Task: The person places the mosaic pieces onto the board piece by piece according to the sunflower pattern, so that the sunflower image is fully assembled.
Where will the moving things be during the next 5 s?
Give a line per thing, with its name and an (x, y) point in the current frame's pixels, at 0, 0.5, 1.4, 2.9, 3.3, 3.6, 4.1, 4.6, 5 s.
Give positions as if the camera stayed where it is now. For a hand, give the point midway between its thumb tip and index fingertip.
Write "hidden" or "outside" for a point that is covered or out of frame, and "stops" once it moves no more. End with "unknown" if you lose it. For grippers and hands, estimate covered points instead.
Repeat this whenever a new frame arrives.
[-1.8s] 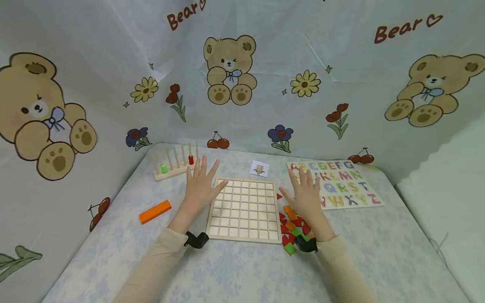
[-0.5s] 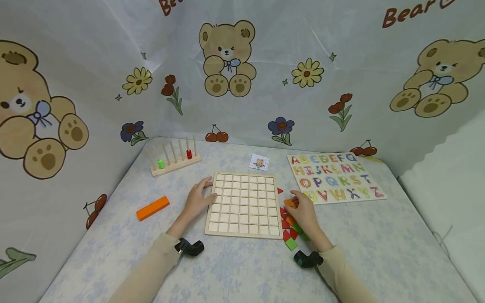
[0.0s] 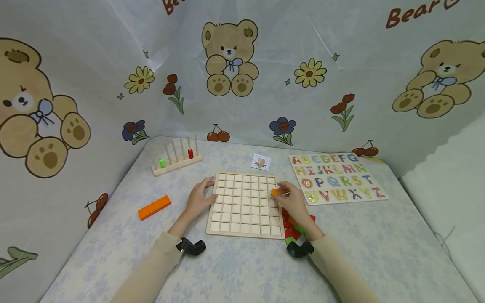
orange square tile: (275, 193) (247, 184) stops
red triangle tile: (282, 191) (282, 191) (282, 191) (283, 192) (284, 188) (266, 184) (254, 184) stops
right hand: (278, 191) (250, 182) (251, 182) (283, 190) (285, 186) (268, 183) (256, 184) stops

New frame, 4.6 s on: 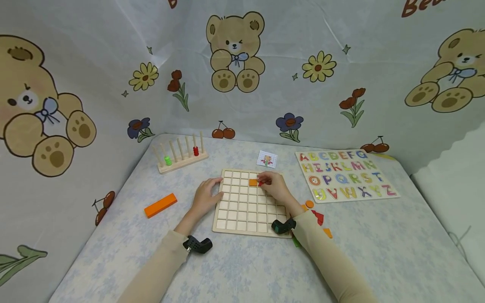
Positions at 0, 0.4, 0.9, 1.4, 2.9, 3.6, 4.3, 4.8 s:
red triangle tile: (292, 208) (292, 208) (292, 208) (292, 208) (293, 206) (250, 180) (245, 181) (245, 182)
right hand: (262, 181) (263, 181) (292, 186) (292, 206) (299, 205) (254, 178) (249, 178) (288, 190)

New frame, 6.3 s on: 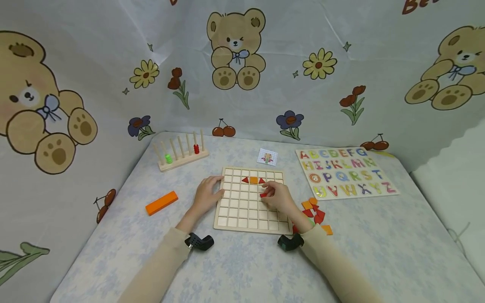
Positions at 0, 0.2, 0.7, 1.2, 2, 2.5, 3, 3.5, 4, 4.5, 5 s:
orange square tile: (306, 205) (306, 205) (306, 205) (306, 205) (280, 190) (263, 188) stops
orange round tile: (313, 201) (313, 201) (313, 201) (313, 201) (313, 201) (313, 201) (313, 201) (313, 202) (314, 202) (305, 199) (256, 185)
right hand: (265, 193) (263, 194) (290, 195) (310, 202) (284, 187) (266, 187) (266, 187) (290, 191) (314, 200) (305, 197) (257, 184)

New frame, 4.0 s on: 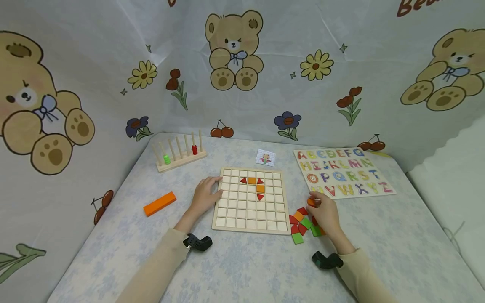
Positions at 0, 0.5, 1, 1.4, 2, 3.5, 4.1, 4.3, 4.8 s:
orange round tile: (311, 202) (303, 199) (254, 185) stops
red triangle tile: hidden hidden hidden hidden hidden (267, 194) (243, 195) stops
right hand: (312, 200) (303, 197) (255, 184) (254, 186) (273, 189) (270, 192) (245, 193) (246, 194) (286, 201)

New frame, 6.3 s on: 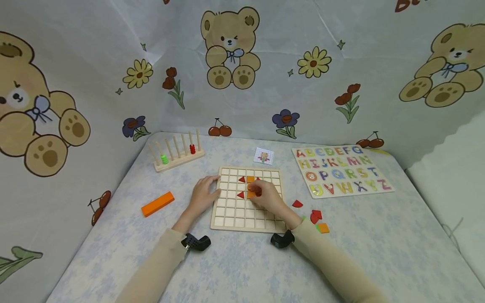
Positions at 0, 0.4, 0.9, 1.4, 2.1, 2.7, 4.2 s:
orange square tile: (323, 228) (323, 228) (323, 229) (324, 229) (255, 188) (242, 186) (242, 187)
right hand: (252, 194) (257, 195) (308, 213) (322, 226) (255, 185) (241, 184) (307, 217)

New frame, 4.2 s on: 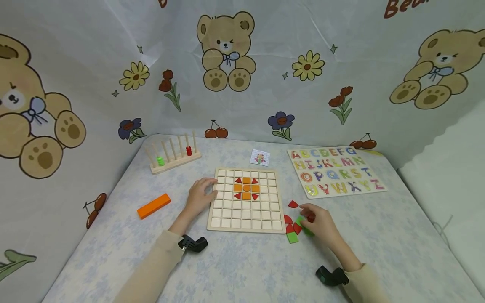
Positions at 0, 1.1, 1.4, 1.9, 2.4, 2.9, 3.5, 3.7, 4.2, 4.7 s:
green square tile: (300, 221) (263, 206) (247, 205) stops
green square tile: (309, 231) (309, 231) (309, 231) (309, 231) (307, 229) (305, 227) (247, 213) stops
right hand: (303, 217) (267, 206) (252, 204) (249, 204) (295, 220) (305, 226) (250, 212) (248, 213) (272, 218) (294, 238)

